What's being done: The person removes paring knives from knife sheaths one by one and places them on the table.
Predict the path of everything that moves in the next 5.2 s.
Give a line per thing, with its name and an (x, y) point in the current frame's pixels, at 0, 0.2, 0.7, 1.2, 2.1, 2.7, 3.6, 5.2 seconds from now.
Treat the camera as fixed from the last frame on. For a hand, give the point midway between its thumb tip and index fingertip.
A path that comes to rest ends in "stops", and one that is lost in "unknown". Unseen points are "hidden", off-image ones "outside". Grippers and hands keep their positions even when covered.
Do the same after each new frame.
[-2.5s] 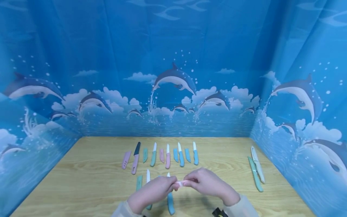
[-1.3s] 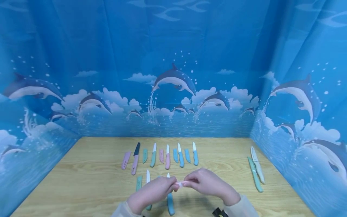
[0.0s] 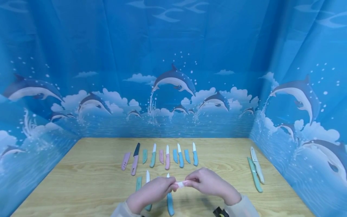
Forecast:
pink paring knife with white blade: (186, 183) (186, 183) (186, 183) (187, 182) (188, 182) (189, 181) (190, 181) (201, 165)
pink knife sheath: (176, 185) (176, 185) (176, 185) (175, 185) (175, 185) (174, 184) (173, 184) (169, 175)
left hand: (177, 190) (177, 190) (177, 190) (177, 189) (177, 189) (176, 189) (175, 189) (171, 178)
right hand: (183, 185) (183, 185) (183, 185) (184, 184) (185, 184) (186, 184) (187, 183) (199, 167)

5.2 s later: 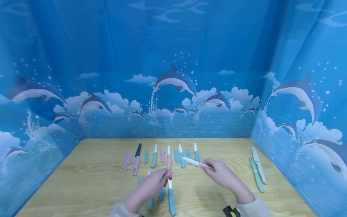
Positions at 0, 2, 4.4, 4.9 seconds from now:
pink paring knife with white blade: (202, 165) (190, 188) stops
pink knife sheath: (170, 175) (178, 188) (178, 188) (178, 191)
left hand: (172, 178) (176, 185) (176, 183) (178, 178)
right hand: (200, 167) (192, 191) unknown

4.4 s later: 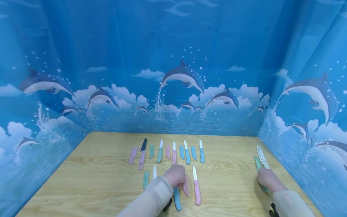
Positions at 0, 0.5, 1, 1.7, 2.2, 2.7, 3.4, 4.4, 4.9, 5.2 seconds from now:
green paring knife with white blade: hidden hidden hidden (207, 177) (204, 178) (202, 179) (200, 180) (202, 180) stops
left hand: (182, 179) (184, 174) (189, 160) (196, 171) (194, 178) (192, 183) stops

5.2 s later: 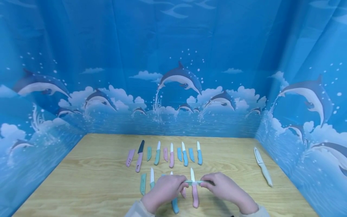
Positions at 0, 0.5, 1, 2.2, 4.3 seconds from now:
green paring knife with white blade: (201, 181) (203, 182) (206, 181) (220, 178) (216, 185)
green knife sheath: (187, 181) (187, 181) (185, 181) (196, 173) hidden
left hand: (187, 187) (186, 187) (185, 186) (194, 177) unknown
right hand: (198, 185) (200, 185) (204, 184) (219, 179) (219, 175)

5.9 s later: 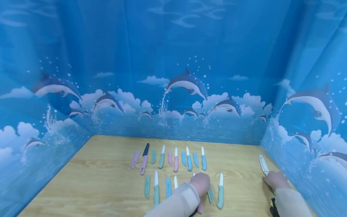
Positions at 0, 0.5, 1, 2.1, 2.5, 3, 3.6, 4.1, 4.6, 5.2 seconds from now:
white-handled knife with black blade: hidden hidden (264, 168) (207, 182) (204, 188) (202, 187) (203, 185) (202, 189) stops
white knife sheath: hidden hidden (256, 156) (191, 178) (191, 186) (193, 187) (193, 184) (193, 189) stops

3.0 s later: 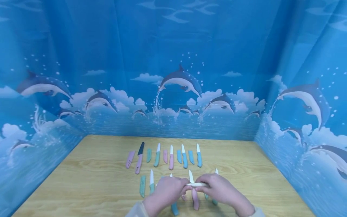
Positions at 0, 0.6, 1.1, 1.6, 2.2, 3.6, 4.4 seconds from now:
left hand: (190, 190) (188, 190) (189, 195) (189, 195) (188, 195) (184, 193) (183, 191)
right hand: (194, 188) (194, 188) (194, 191) (194, 191) (195, 192) (200, 190) (203, 188)

